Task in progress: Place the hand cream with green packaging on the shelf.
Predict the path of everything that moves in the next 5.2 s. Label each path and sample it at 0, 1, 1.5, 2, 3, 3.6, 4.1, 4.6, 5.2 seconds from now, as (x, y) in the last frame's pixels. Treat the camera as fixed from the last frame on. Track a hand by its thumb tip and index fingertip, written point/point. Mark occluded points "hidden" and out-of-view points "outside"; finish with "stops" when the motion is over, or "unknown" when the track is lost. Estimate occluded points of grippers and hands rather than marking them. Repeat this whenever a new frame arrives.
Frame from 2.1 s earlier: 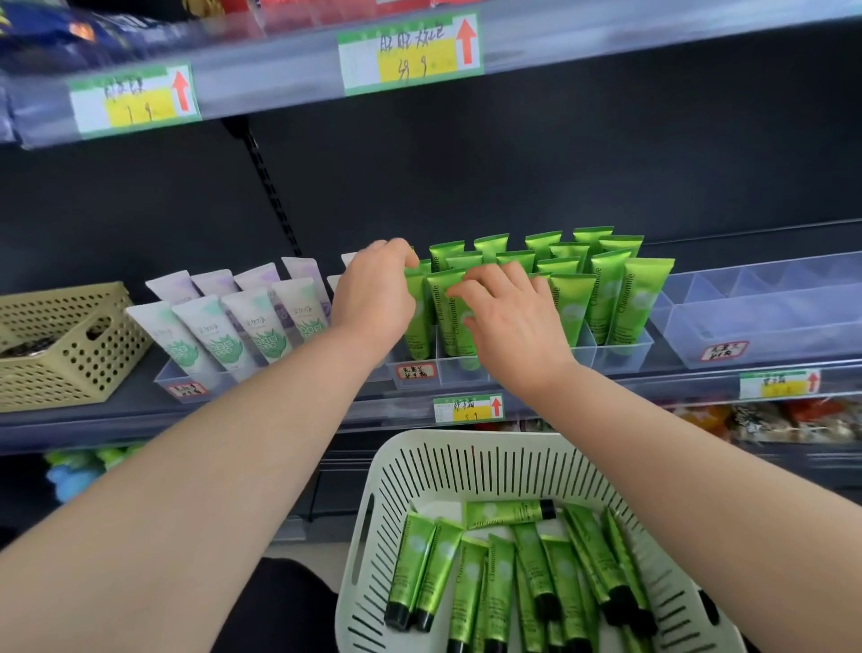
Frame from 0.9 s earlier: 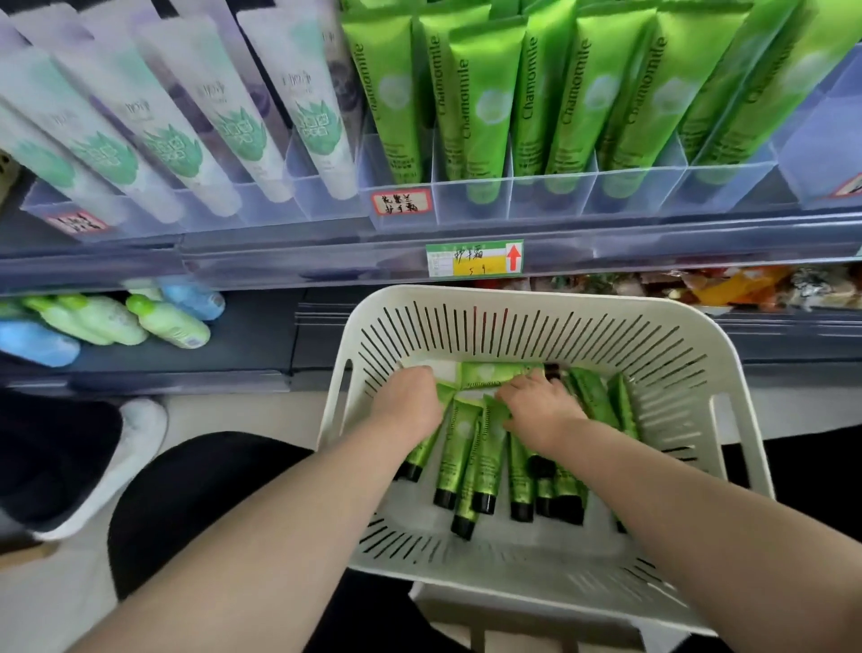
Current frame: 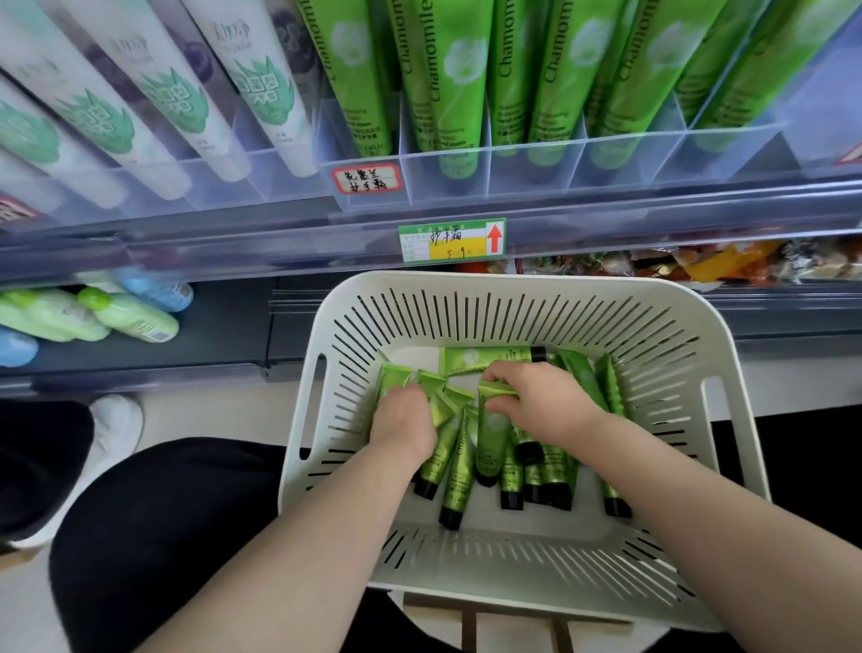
clear divided tray filled with green tubes: (545, 159) (545, 159) (545, 159) (545, 159) (546, 162) (548, 152) (547, 152) (550, 152) (545, 101)
green hand cream tube: hidden (328, 49) (359, 63) (354, 67) outside stops
green hand cream tube: (493, 431) (528, 266) (553, 263) (559, 251) (589, 281) (580, 282) (557, 410) (550, 404) (550, 404)
left hand: (424, 428)/(419, 404) outside outside outside (495, 236)/(462, 134) (486, 226)/(468, 122) (443, 249)/(462, 126) (503, 220)/(468, 117) (510, 170)/(468, 76)
right hand: (484, 399)/(482, 383) (531, 188)/(511, 154) (560, 185)/(548, 156) (568, 179)/(563, 145) (612, 236)/(611, 209) (612, 229)/(604, 207) (586, 374)/(566, 356) (601, 205)/(650, 121) (594, 139)/(640, 69)

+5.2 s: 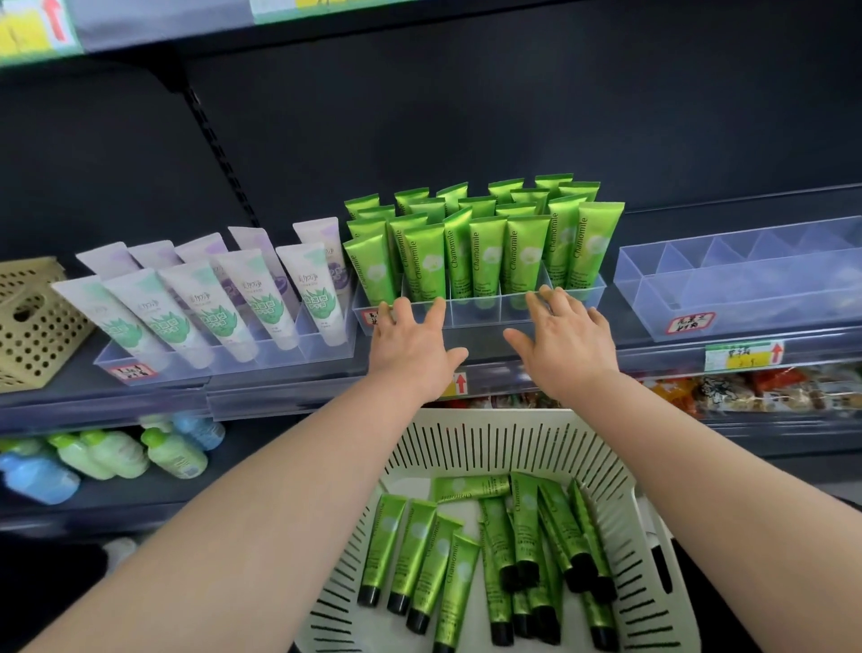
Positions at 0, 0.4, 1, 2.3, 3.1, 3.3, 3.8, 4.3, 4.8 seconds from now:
clear divided tray filled with green tubes: (480, 306) (477, 281) (475, 262) stops
clear divided plastic tray: (752, 279) (752, 279) (752, 279) (680, 287) (592, 296) (533, 301) (478, 309) stops
left hand: (464, 342)/(437, 292) (464, 317)/(438, 271) (461, 296)/(438, 254) (463, 317)/(457, 270) (552, 334)/(536, 318) (485, 342)/(471, 325) (435, 351)/(429, 314) (456, 433)/(466, 429) (438, 503)/(444, 499)
right hand: (509, 325)/(533, 288) (505, 299)/(527, 268) (500, 278)/(521, 249) (532, 305)/(535, 299) (618, 330)/(604, 309) (561, 332)/(543, 301) (502, 350)/(481, 320) (545, 454)/(517, 436) (515, 513)/(532, 486)

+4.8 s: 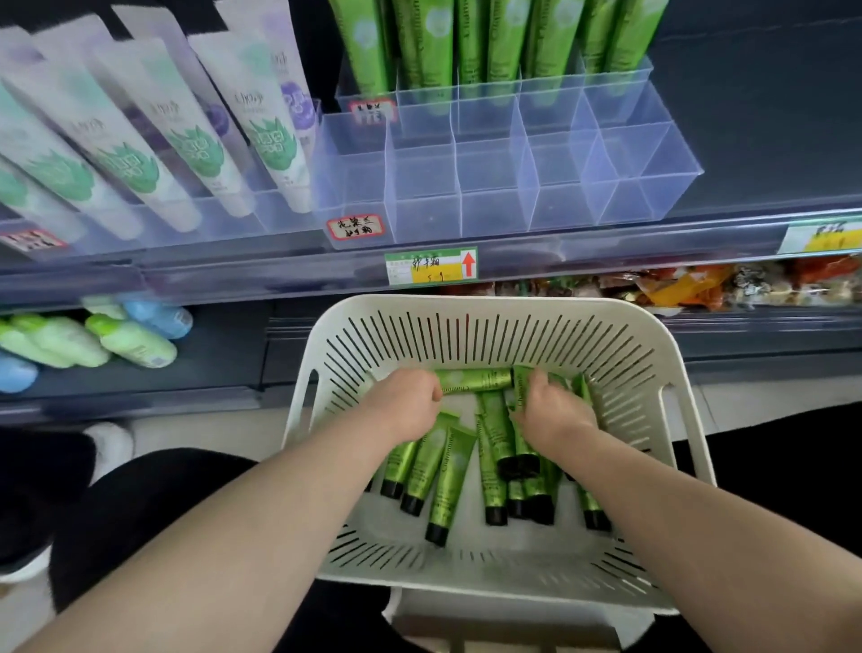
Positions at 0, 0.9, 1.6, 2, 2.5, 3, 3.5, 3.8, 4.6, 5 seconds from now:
green hand cream tube: (524, 420) (548, 397) (557, 378) (656, 239) (791, 16) (776, 16) (688, 15) (643, 69) (655, 77) (655, 77)
green hand cream tube: (500, 434) (499, 445) (489, 402) (533, 233) outside (625, 63) (612, 71) stops
left hand: (433, 399)/(440, 395) (505, 424)/(469, 391) (504, 376)/(489, 378) (524, 154)/(527, 155) outside outside outside (579, 22)/outside (526, 211)/(545, 185) (448, 375)/(457, 364)
right hand: (516, 409)/(536, 382) (549, 376)/(555, 349) (569, 346)/(567, 317) (709, 177)/(698, 140) outside outside outside outside (594, 222)/(569, 183) (548, 393)/(517, 367)

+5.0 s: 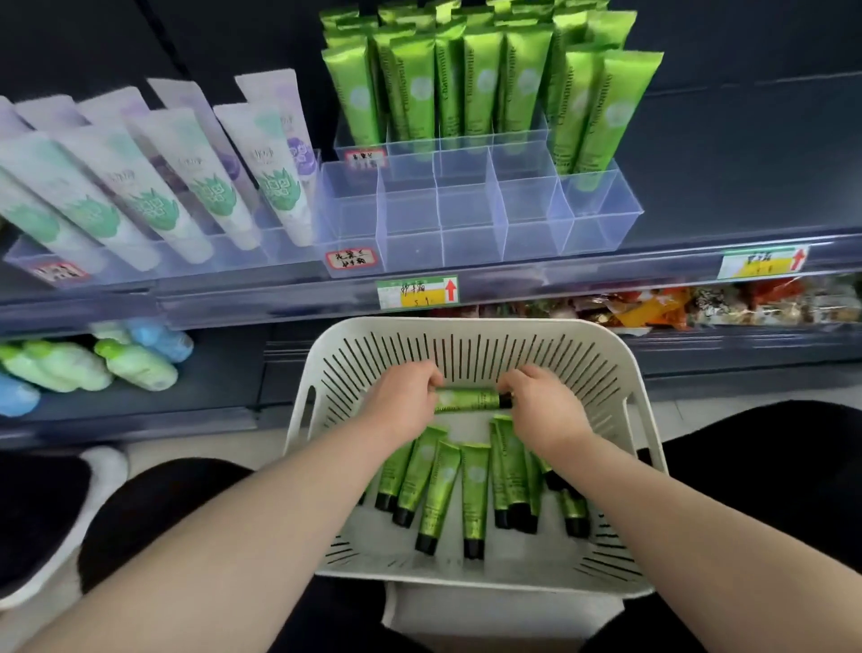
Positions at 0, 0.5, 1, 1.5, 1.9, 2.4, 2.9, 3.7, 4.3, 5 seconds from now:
green hand cream tube: (438, 497) (438, 497) (438, 497) (443, 473) (448, 453) (481, 274) (510, 109) (502, 149) stops
green hand cream tube: (512, 469) (512, 469) (484, 449) (511, 455) (509, 431) (571, 284) (603, 128) (567, 94) (534, 141) (533, 162)
left hand: (435, 391)/(444, 381) (422, 425)/(429, 417) (425, 443)/(442, 424) (426, 451)/(435, 444) (449, 420)/(447, 418) (474, 214)/(472, 217) (500, 2)/outside (493, 61)/(507, 31) (472, 123)/(478, 113) (470, 252)/(483, 237)
right hand: (526, 406)/(498, 383) (512, 464)/(495, 413) (500, 454)/(485, 427) (507, 420)/(492, 409) (510, 387)/(497, 377) (604, 226)/(585, 208) (656, 51)/(628, 37) (613, 17)/(593, 0) (572, 86)/(549, 58) (539, 242)/(517, 219)

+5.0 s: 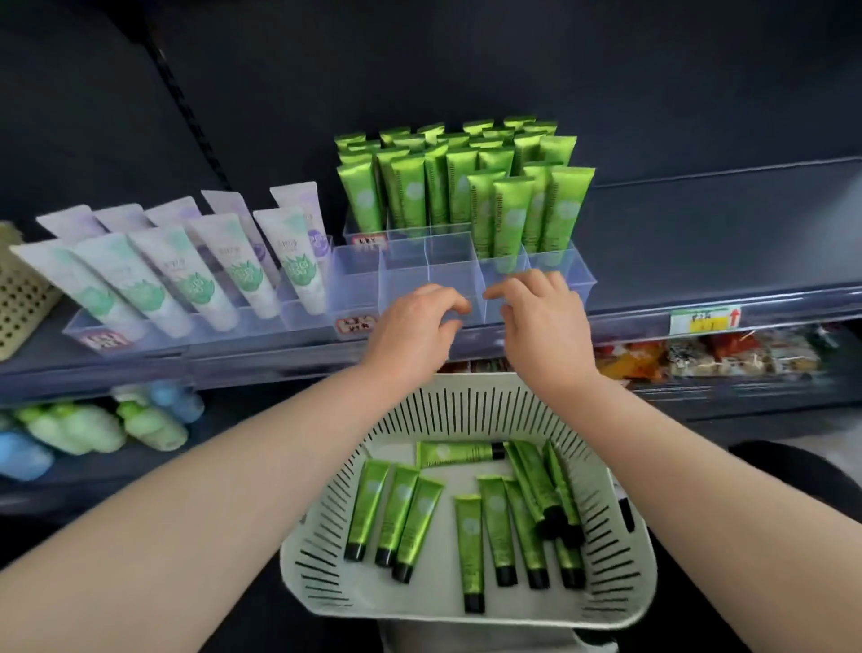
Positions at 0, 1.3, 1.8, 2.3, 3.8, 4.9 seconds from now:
green hand cream tube: (470, 552) (470, 552) (470, 552) (470, 553) (441, 199) (438, 228)
green hand cream tube: (497, 529) (501, 559) (506, 507) (505, 503) (526, 235) (465, 203)
left hand: (456, 319)/(467, 306) (432, 491)/(437, 481) (445, 497)/(457, 479) (472, 509)/(463, 489) (403, 141)/(414, 140) (397, 191)/(420, 165)
right hand: (514, 310)/(494, 292) (492, 523)/(493, 487) (509, 462)/(502, 458) (502, 465)/(491, 460) (546, 164)/(527, 168) (472, 142)/(463, 143)

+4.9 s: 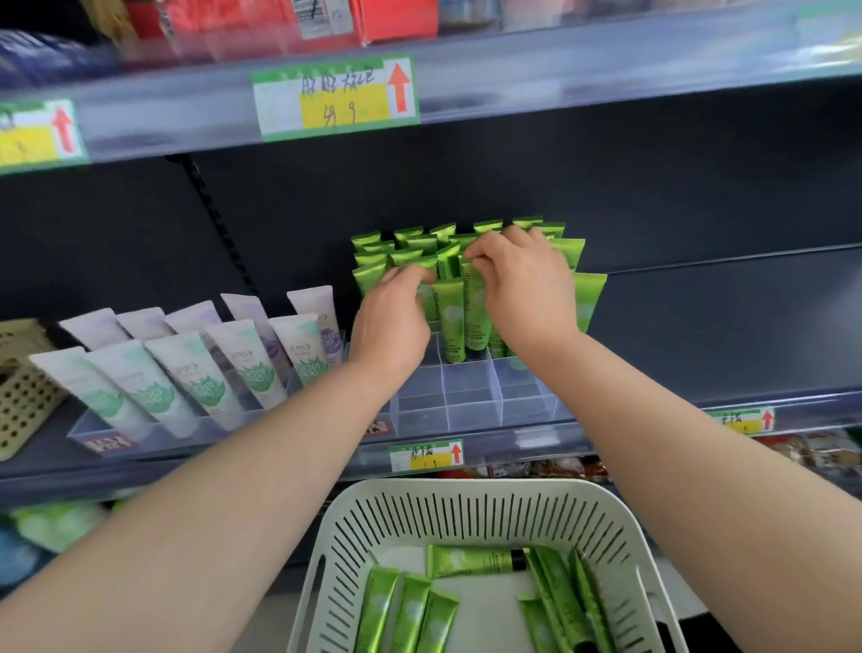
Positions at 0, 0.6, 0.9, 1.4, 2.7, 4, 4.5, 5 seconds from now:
green hand cream tube: (475, 307) (471, 331) (471, 337) (471, 337) (471, 337) (471, 337) (471, 337) hidden
green hand cream tube: (436, 625) (436, 625) (436, 625) (436, 625) outside (491, 591) (496, 558) (491, 397)
green hand cream tube: (408, 615) (408, 615) (408, 615) (408, 615) (408, 650) (430, 587) (429, 520) (403, 349)
left hand: (408, 296)/(431, 270) (414, 333)/(438, 324) (418, 357)/(441, 351) (410, 520)/(424, 507) (402, 604)/(405, 582) (435, 579)/(430, 557) (429, 501)/(425, 481) (383, 318)/(391, 290)
right hand: (482, 254)/(473, 253) (482, 291)/(460, 274) (495, 324)/(476, 305) (508, 560)/(482, 542) outside/(474, 652) (494, 568)/(482, 550) (495, 507)/(480, 491) (496, 335)/(473, 317)

